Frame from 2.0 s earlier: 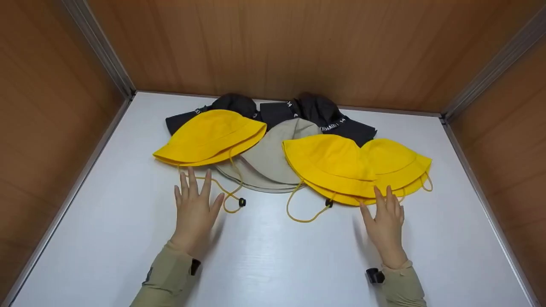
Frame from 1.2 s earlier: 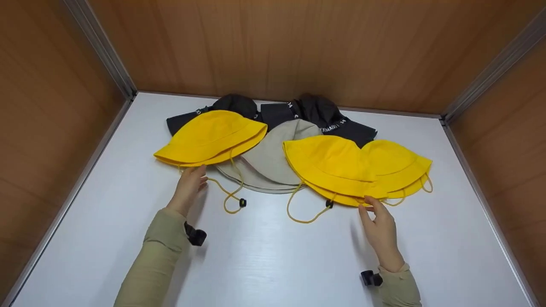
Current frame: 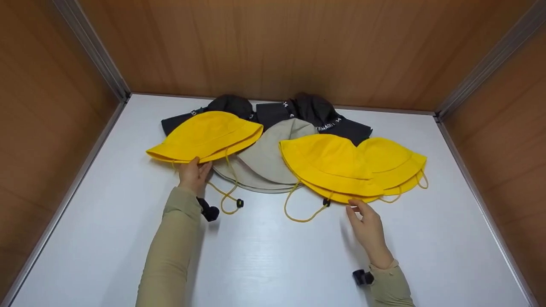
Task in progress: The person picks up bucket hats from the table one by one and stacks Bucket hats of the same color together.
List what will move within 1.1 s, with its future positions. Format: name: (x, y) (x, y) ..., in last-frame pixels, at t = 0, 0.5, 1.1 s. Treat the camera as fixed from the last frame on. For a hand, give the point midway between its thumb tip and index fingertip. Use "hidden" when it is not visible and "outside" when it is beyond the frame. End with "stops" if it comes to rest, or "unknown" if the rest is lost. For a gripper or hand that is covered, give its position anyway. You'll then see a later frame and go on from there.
yellow bucket hat: (206, 137) (198, 134) (200, 125)
left hand: (191, 157) (184, 151) (186, 146)
right hand: (344, 204) (341, 204) (328, 202)

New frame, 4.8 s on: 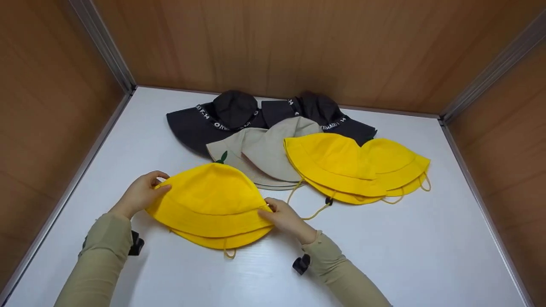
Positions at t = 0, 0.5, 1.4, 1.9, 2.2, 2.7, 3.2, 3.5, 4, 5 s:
yellow bucket hat: (211, 205) (194, 215) (188, 218) stops
left hand: (167, 183) (151, 192) (143, 196) (145, 190) (175, 189) (247, 214) (269, 221) (271, 229) stops
right hand: (252, 210) (239, 218) (239, 225) (250, 223) (265, 220) (299, 214) (326, 218) (328, 218) (339, 201) (368, 174)

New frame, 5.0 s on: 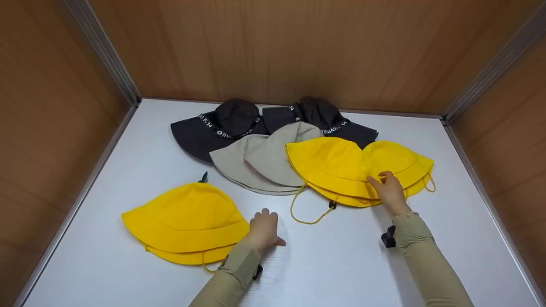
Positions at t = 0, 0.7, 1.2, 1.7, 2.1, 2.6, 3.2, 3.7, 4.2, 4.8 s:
yellow bucket hat: (332, 170) (332, 171) (332, 177) (333, 177) (334, 178) (332, 181) (324, 200) (320, 206) (318, 205) (312, 186)
left hand: (276, 234) (275, 235) (276, 235) (275, 236) (279, 230) (271, 192) (273, 181) (279, 195) (269, 191) (260, 176)
right hand: (370, 176) (370, 178) (357, 185) (358, 182) (360, 179) (353, 178) (343, 195) (342, 200) (345, 205) (348, 190)

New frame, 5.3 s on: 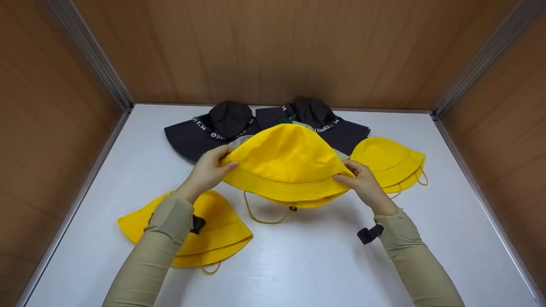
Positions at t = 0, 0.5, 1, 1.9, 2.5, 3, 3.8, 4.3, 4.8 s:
yellow bucket hat: (288, 165) (242, 175) (217, 190) (193, 219) (187, 219) (186, 222) (188, 222) stops
left hand: (234, 159) (191, 169) (167, 183) (147, 210) (132, 213) (130, 217) (128, 218) (130, 219) (132, 211)
right hand: (327, 172) (286, 182) (261, 197) (243, 220) (239, 218) (237, 226) (238, 232) (242, 232) (242, 230)

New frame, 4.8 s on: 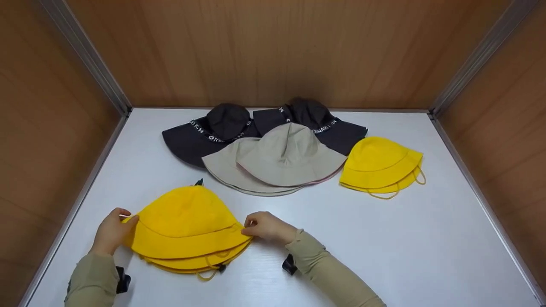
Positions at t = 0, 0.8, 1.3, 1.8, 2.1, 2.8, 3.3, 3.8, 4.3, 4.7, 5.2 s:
left hand: (130, 215) (206, 210) (255, 214) (280, 223) (285, 231) (285, 232) (285, 232) (285, 232) (285, 232) (285, 232) (288, 227)
right hand: (241, 233) (283, 222) (310, 217) (319, 216) (321, 215) (376, 181) (396, 181) (390, 180) (387, 178) (389, 175) (389, 166)

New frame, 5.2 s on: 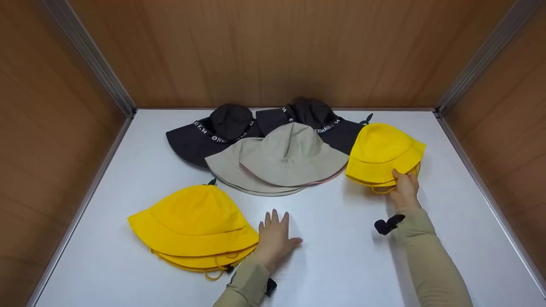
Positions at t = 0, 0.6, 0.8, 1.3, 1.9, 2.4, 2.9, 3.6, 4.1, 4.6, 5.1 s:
small yellow bucket hat: (385, 154) (353, 172) (342, 182) (327, 191) (327, 191) (316, 209) (300, 215) (276, 207) (241, 202) (206, 212) (206, 218)
left hand: (291, 227) (301, 203) (306, 202) (305, 204) (299, 205) (291, 215) (269, 215) (239, 203) (199, 196) (166, 203) (160, 208)
right hand: (393, 166) (365, 180) (355, 188) (340, 197) (343, 198) (363, 181) (337, 213) (320, 207) (285, 204) (252, 221) (249, 227)

